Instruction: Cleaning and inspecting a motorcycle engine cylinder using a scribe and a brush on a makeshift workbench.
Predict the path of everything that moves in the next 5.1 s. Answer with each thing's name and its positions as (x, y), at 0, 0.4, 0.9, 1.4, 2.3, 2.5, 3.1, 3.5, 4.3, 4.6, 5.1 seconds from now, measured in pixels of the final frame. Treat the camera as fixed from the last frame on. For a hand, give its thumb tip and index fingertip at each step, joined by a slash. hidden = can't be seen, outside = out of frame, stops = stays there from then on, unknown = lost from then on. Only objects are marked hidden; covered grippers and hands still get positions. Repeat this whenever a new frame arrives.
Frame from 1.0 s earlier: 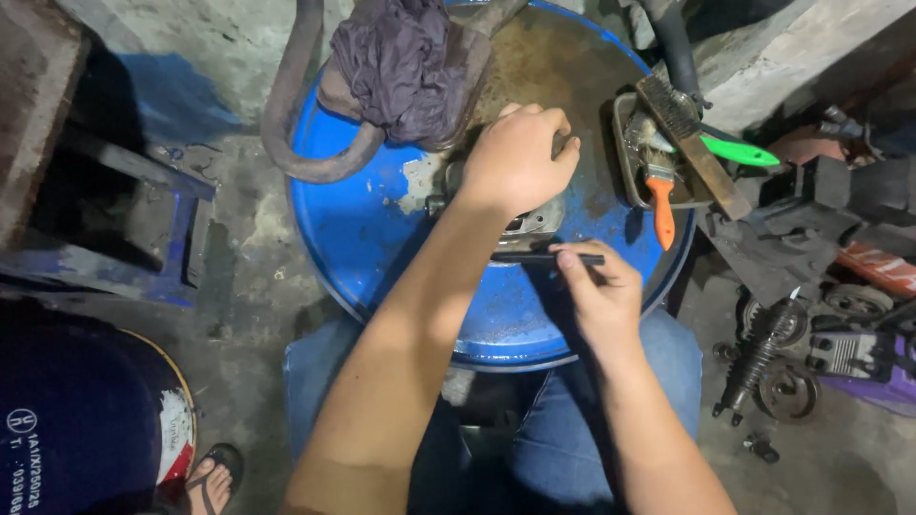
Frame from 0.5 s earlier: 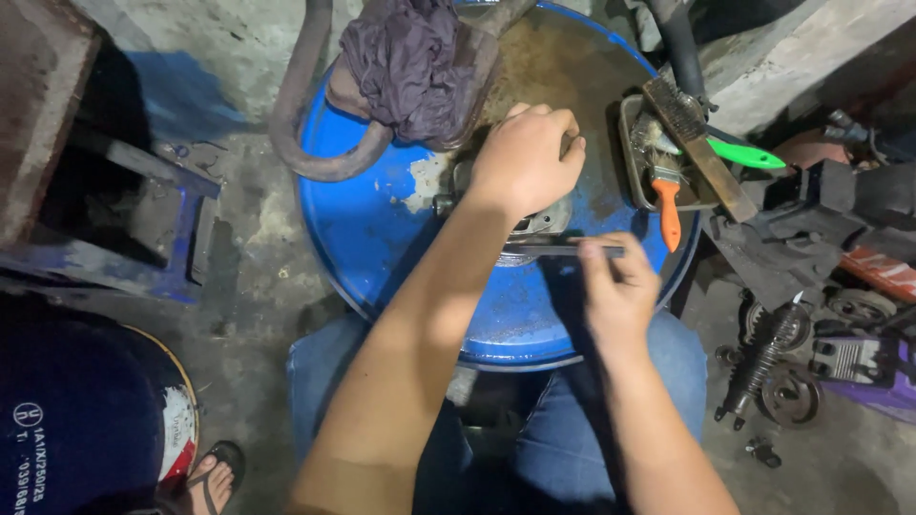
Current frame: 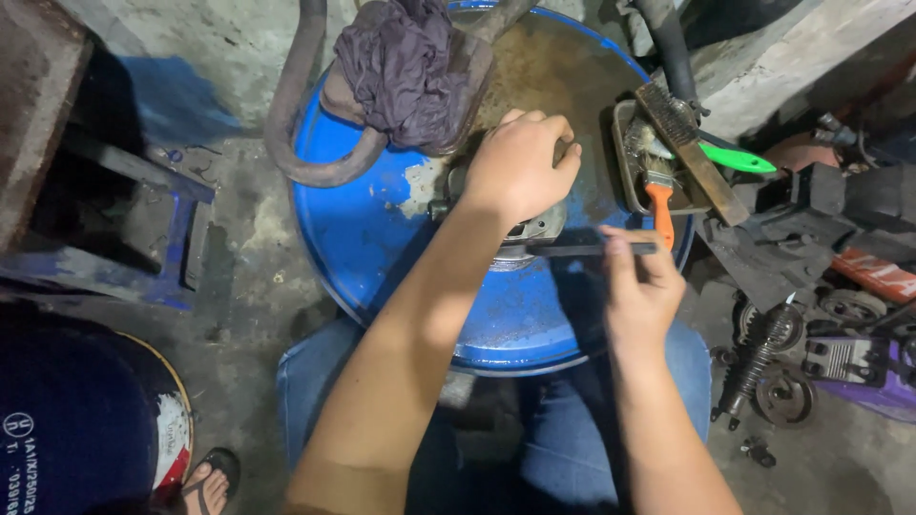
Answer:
thin dark metal scribe: (570, 250) (574, 251) (576, 250) (542, 259) (545, 263) (588, 263) (556, 258) (564, 259) (578, 256) (561, 260) (600, 256)
left hand: (576, 147)/(567, 145) (578, 149)/(568, 145) (580, 149)/(573, 143) (584, 154)/(589, 140) (583, 145)/(596, 143) (583, 134)/(598, 133) (583, 138)/(594, 134) (582, 134)/(596, 135) (568, 118)/(589, 123) stops
right hand: (614, 236)/(605, 234) (619, 236)/(610, 233) (620, 238)/(618, 219) (579, 249)/(579, 231) (578, 257)/(578, 246) (627, 254)/(615, 249) (599, 248)/(593, 235) (606, 246)/(600, 232) (622, 247)/(616, 228) (601, 250)/(595, 236) (646, 245)/(632, 235)

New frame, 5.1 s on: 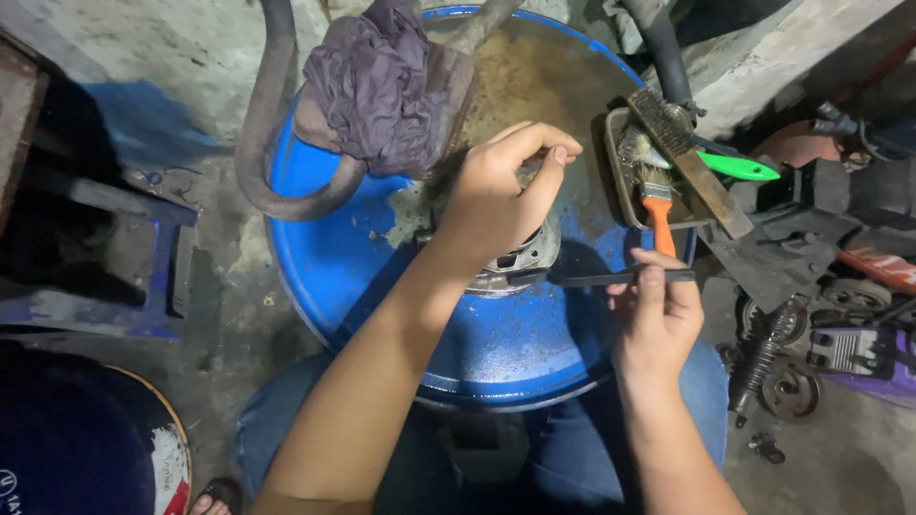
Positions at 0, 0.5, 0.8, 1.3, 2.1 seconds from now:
thin dark metal scribe: (601, 280) (608, 285) (616, 281) (630, 278) (616, 279)
left hand: (558, 146)/(579, 156) (564, 151)/(581, 158) (558, 145)/(572, 138) (490, 126)/(451, 176) (472, 198)/(485, 189)
right hand: (650, 269)/(634, 258) (665, 273)/(642, 274) (683, 269)/(655, 274) (698, 272)/(672, 277) (685, 266)/(652, 270)

